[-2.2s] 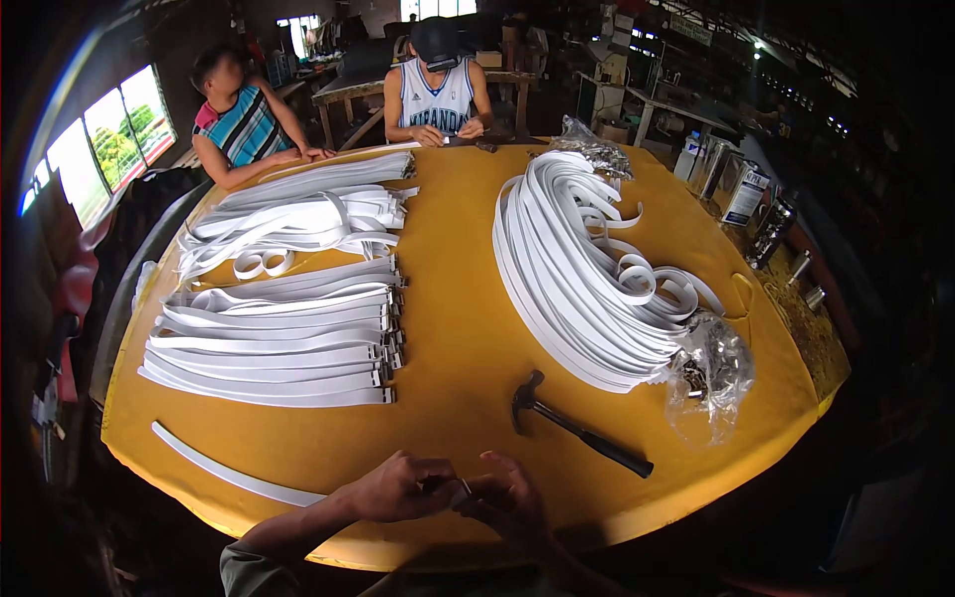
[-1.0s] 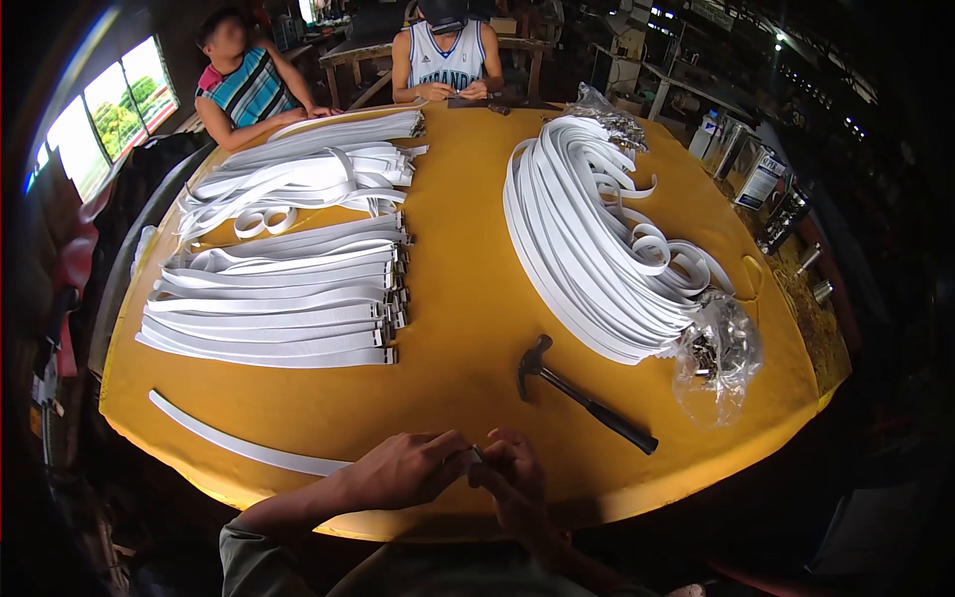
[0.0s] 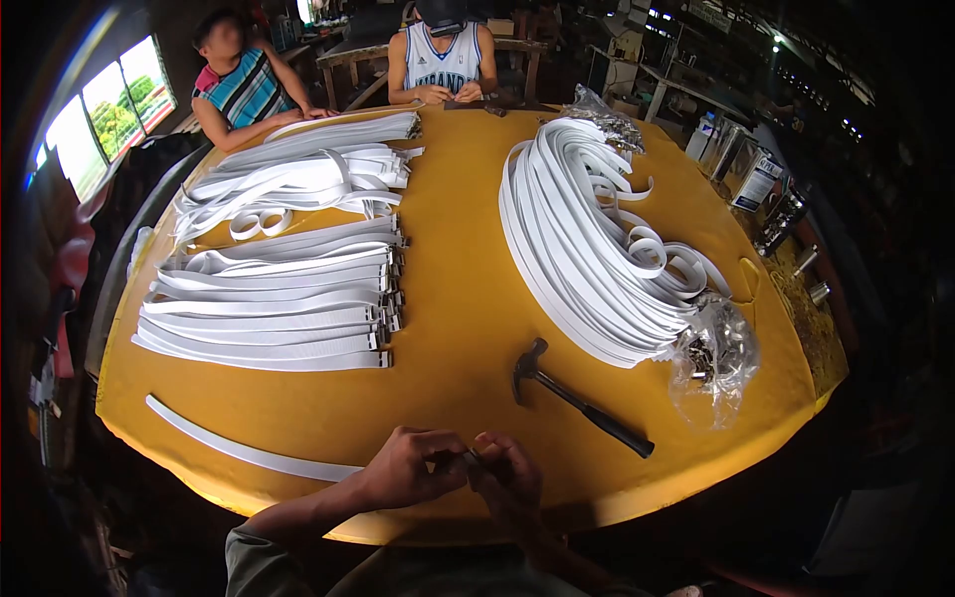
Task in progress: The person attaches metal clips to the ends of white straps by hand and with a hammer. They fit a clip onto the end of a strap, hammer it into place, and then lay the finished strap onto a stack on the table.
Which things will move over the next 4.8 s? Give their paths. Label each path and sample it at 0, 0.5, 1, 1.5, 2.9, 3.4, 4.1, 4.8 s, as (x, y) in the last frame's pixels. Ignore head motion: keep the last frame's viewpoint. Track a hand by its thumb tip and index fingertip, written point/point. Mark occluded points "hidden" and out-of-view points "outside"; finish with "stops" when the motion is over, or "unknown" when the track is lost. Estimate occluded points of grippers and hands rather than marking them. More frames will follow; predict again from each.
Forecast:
white strap: (291, 466) (291, 466) (308, 453) (304, 447) (297, 448) (298, 448) (303, 448) (298, 457)
metal clip: (470, 455) (469, 447) (479, 433) (468, 432) (462, 435) (460, 435) (466, 434) (482, 435)
black-handled claw hammer: (576, 403) (576, 403) (576, 403) (576, 403) (516, 446) (524, 454) (537, 420) (564, 401)
left hand: (463, 466)/(460, 464) (465, 456)/(462, 457) (463, 451)/(468, 435) (453, 452)/(455, 423) (455, 454)/(446, 424) (453, 453)/(446, 423) (459, 452)/(453, 421) (473, 454)/(473, 427)
right hand: (469, 466)/(477, 437) (472, 458)/(469, 434) (480, 436)/(481, 421) (490, 424)/(495, 411) (508, 454)/(521, 453) (510, 462)/(522, 461) (525, 427)/(533, 413) (488, 440)/(489, 412)

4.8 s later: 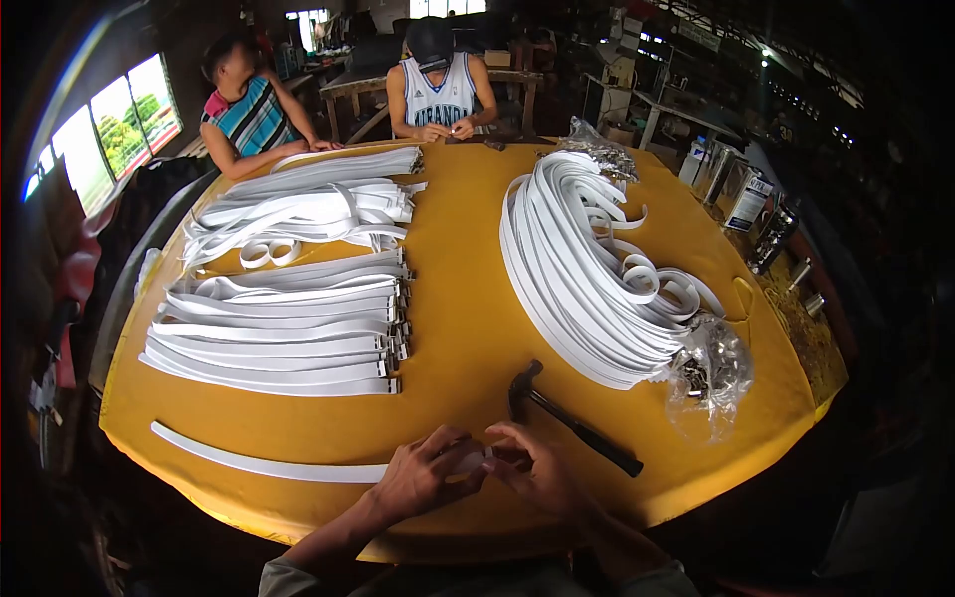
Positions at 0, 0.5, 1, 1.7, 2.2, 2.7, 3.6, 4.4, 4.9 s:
white strap: (313, 473) (395, 465) (345, 461) (265, 384) (274, 383) (274, 385) (268, 380) stops
metal clip: (488, 454) (606, 418) (621, 404) (424, 371) (397, 369) (393, 377) stops
left hand: (480, 472)/(479, 446) (319, 454)/(311, 464) (123, 396)/(123, 406) (194, 359)/(177, 357) (203, 360)/(183, 353) (189, 357)/(173, 348) (364, 400)/(376, 381) (370, 401)/(386, 376) (371, 400)/(383, 372)
right hand: (494, 458)/(494, 432) (598, 417)/(596, 408) (618, 400)/(616, 392) (420, 371)/(421, 364) (394, 366)/(397, 361) (481, 357)/(475, 349) (588, 379)/(587, 360) (587, 376)/(584, 362) (580, 374)/(569, 346)

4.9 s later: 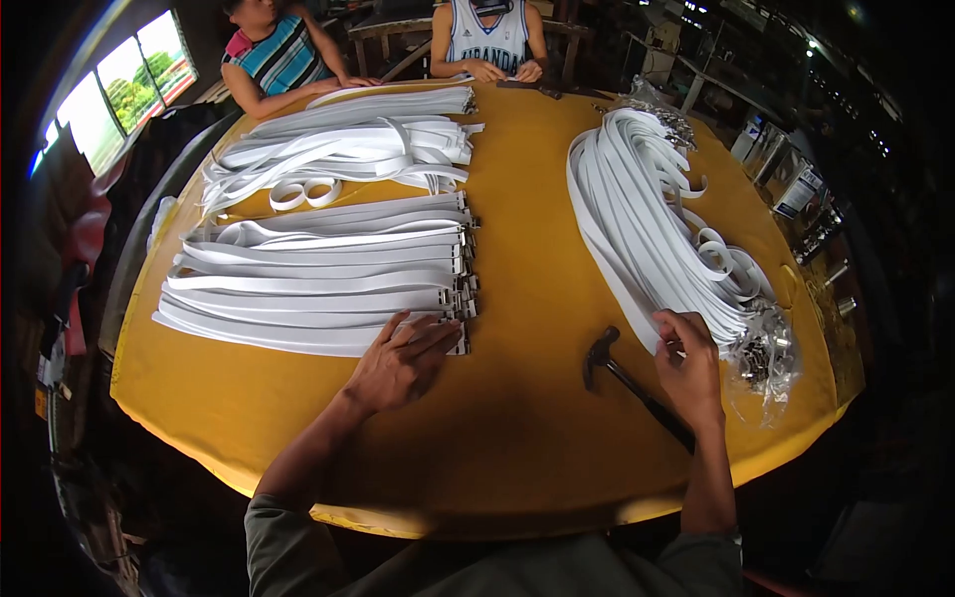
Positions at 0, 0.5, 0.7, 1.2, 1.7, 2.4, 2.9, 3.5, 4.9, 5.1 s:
white strap: (597, 254) (585, 289) (617, 380) (525, 431) (427, 468) (403, 448) (387, 445) stops
metal clip: hidden hidden hidden hidden hidden hidden hidden hidden (654, 370) (634, 373)
left hand: (437, 364)/(454, 333) (578, 375)/(602, 336) (584, 347)/(608, 322) (272, 360)/(297, 317) (238, 431)/(225, 401) (499, 442)/(508, 419) (489, 441)/(503, 422) outside (483, 415)/(489, 395) (477, 414)/(480, 392)
right hand: (666, 349)/(660, 319) (668, 442)/(665, 428) (754, 504)/(765, 497) (743, 466)/(742, 451) (631, 448)/(615, 436) (738, 379)/(742, 368) (742, 381)/(744, 370) (746, 380)/(745, 370) (661, 386)/(662, 383) (644, 391)/(643, 389)

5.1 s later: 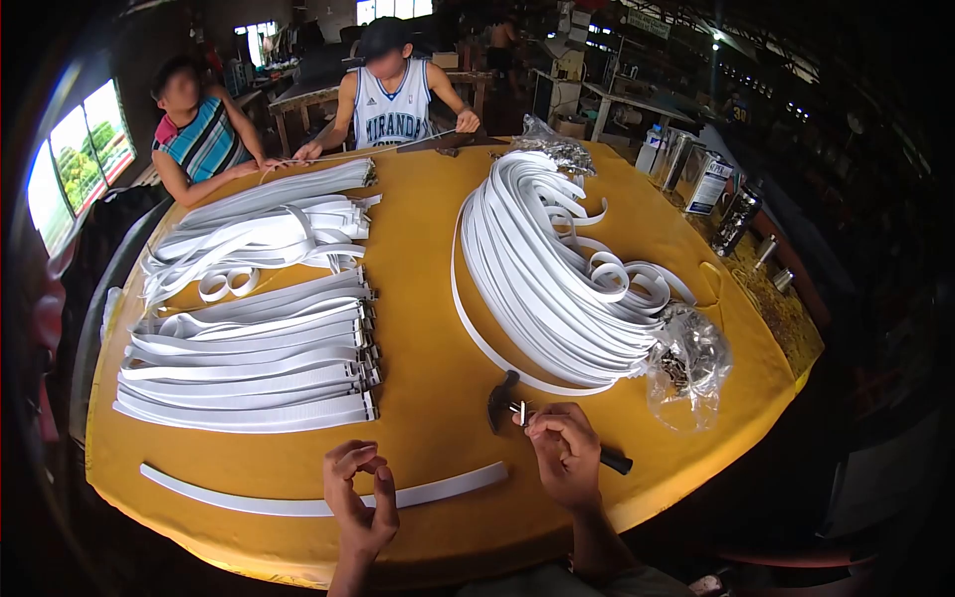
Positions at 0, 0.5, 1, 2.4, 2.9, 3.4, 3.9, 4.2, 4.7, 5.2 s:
metal clip: (521, 413) (520, 414) (521, 418) (460, 481) (454, 475) (469, 475) (474, 481) (481, 481) (486, 479) (482, 486)
left hand: (375, 471)/(369, 451) (380, 471)/(374, 452) (389, 471)/(384, 456) (454, 489)/(446, 472) (443, 481)/(444, 472) (460, 488)/(456, 468) (466, 492)/(459, 468) (474, 499)/(468, 477) (473, 499)/(469, 485) (473, 500)/(469, 490)
right hand: (537, 428)/(533, 427) (537, 429)/(532, 430) (538, 434)/(532, 436) (476, 484)/(471, 472) (469, 489)/(464, 465) (482, 483)/(478, 465) (487, 475)/(485, 464) (488, 475)/(492, 459) (488, 485)/(494, 466) (491, 486)/(486, 470)

